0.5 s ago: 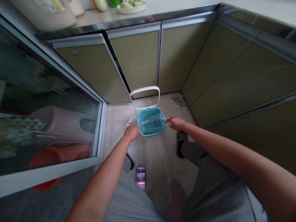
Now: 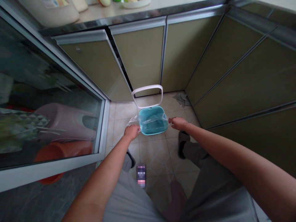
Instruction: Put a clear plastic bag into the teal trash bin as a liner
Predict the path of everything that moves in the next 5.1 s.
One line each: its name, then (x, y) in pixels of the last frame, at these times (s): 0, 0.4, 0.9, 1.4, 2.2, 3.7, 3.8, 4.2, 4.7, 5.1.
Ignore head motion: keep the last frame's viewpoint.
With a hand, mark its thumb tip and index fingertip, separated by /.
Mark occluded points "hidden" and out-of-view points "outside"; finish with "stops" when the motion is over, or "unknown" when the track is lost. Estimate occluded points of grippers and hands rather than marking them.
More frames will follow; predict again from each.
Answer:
left hand: (138, 131)/(139, 131) (139, 134)/(140, 135) (139, 134)/(140, 134) (140, 136)/(141, 138) (138, 127)/(134, 125) (138, 112)/(139, 114) (138, 113)/(139, 114) (139, 115)/(140, 116) unknown
right hand: (172, 126)/(169, 123) (174, 127)/(171, 125) (169, 127)/(168, 127) (172, 130)/(172, 131) (172, 117)/(177, 115) (164, 108)/(163, 109) (163, 108)/(163, 109) (163, 111)/(163, 112) (167, 107)/(168, 106) (169, 126)/(167, 125)

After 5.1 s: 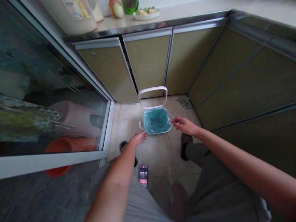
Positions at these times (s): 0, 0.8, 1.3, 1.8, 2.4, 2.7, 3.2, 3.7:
white hinged bin rim: (153, 98) (153, 98) (153, 98) (152, 98) (157, 110) (158, 119) (157, 121) (157, 122)
left hand: (146, 131)/(146, 134) (147, 134)/(146, 135) (135, 115)/(134, 114) (143, 101)/(141, 94) (145, 112)/(147, 112) (149, 130)/(150, 130) (148, 133)/(149, 135) (147, 132)/(144, 119)
right hand: (173, 125)/(171, 124) (173, 124)/(172, 123) (175, 120)/(174, 120) (175, 115)/(174, 115) (177, 115)/(175, 116) (176, 121)/(174, 121) (174, 136)/(172, 132) (171, 129)/(170, 116)

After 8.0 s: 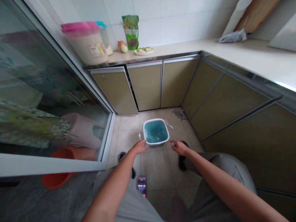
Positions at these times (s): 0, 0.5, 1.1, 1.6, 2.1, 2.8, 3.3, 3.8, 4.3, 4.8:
clear plastic bag: (155, 132) (155, 132) (155, 132) (155, 132) (155, 132) (155, 132) (155, 130) (156, 130) (158, 131) (177, 162)
white hinged bin rim: (156, 131) (156, 131) (156, 131) (155, 131) (153, 120) (151, 110) stops
left hand: (149, 143)/(148, 138) (143, 127)/(101, 93) (144, 125)/(142, 120) (146, 143)/(146, 138) (141, 139)/(141, 136) (141, 138)/(141, 136) (140, 134)/(136, 133) (143, 129)/(142, 132) (134, 127)/(136, 130) (120, 170)/(124, 157)
right hand: (173, 145)/(170, 140) (184, 118)/(196, 92) (167, 127)/(165, 121) (167, 142)/(163, 138) (161, 119)/(160, 118) (160, 110)/(160, 100) (171, 126)/(172, 125) (168, 124)/(169, 126) (177, 114)/(178, 117) (228, 156)/(224, 162)

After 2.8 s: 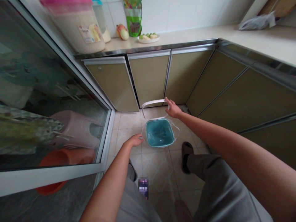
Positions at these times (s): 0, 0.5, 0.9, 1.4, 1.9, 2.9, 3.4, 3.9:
clear plastic bag: (160, 133) (159, 132) (160, 133) (168, 141) (207, 200) (169, 180) (164, 170) (160, 161)
left hand: (144, 141)/(143, 138) (142, 136)/(137, 133) (145, 130)/(145, 133) (137, 134)/(140, 136) (122, 210)/(127, 184) (148, 150)/(147, 151) (142, 145)/(141, 143) (142, 144)/(141, 139)
right hand: (166, 110)/(166, 98) (177, 128)/(178, 126) (175, 126)/(175, 129) (192, 119)/(192, 122) outside/(278, 203) unknown

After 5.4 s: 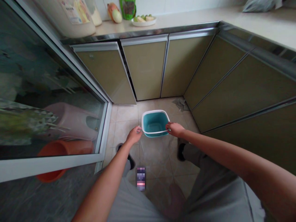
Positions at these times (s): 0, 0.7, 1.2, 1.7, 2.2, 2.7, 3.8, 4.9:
white hinged bin rim: (155, 122) (159, 126) (159, 126) (159, 126) (159, 126) (157, 125) (153, 104) (154, 102)
left hand: (141, 132)/(142, 129) (156, 150)/(154, 152) (159, 153)/(152, 158) unknown
right hand: (169, 131)/(167, 130) (176, 174)/(175, 170) (172, 161)/(176, 164) unknown

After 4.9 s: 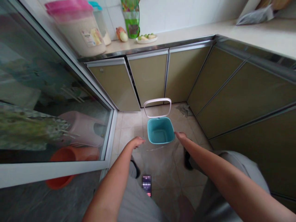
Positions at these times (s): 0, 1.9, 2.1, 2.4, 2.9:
clear plastic bag: (160, 158) (176, 195) (174, 172) (166, 131) (163, 123)
left hand: (147, 142)/(143, 144) (144, 156)/(145, 157) (141, 138)/(141, 136) (135, 124)/(136, 114) (139, 132)/(135, 119)

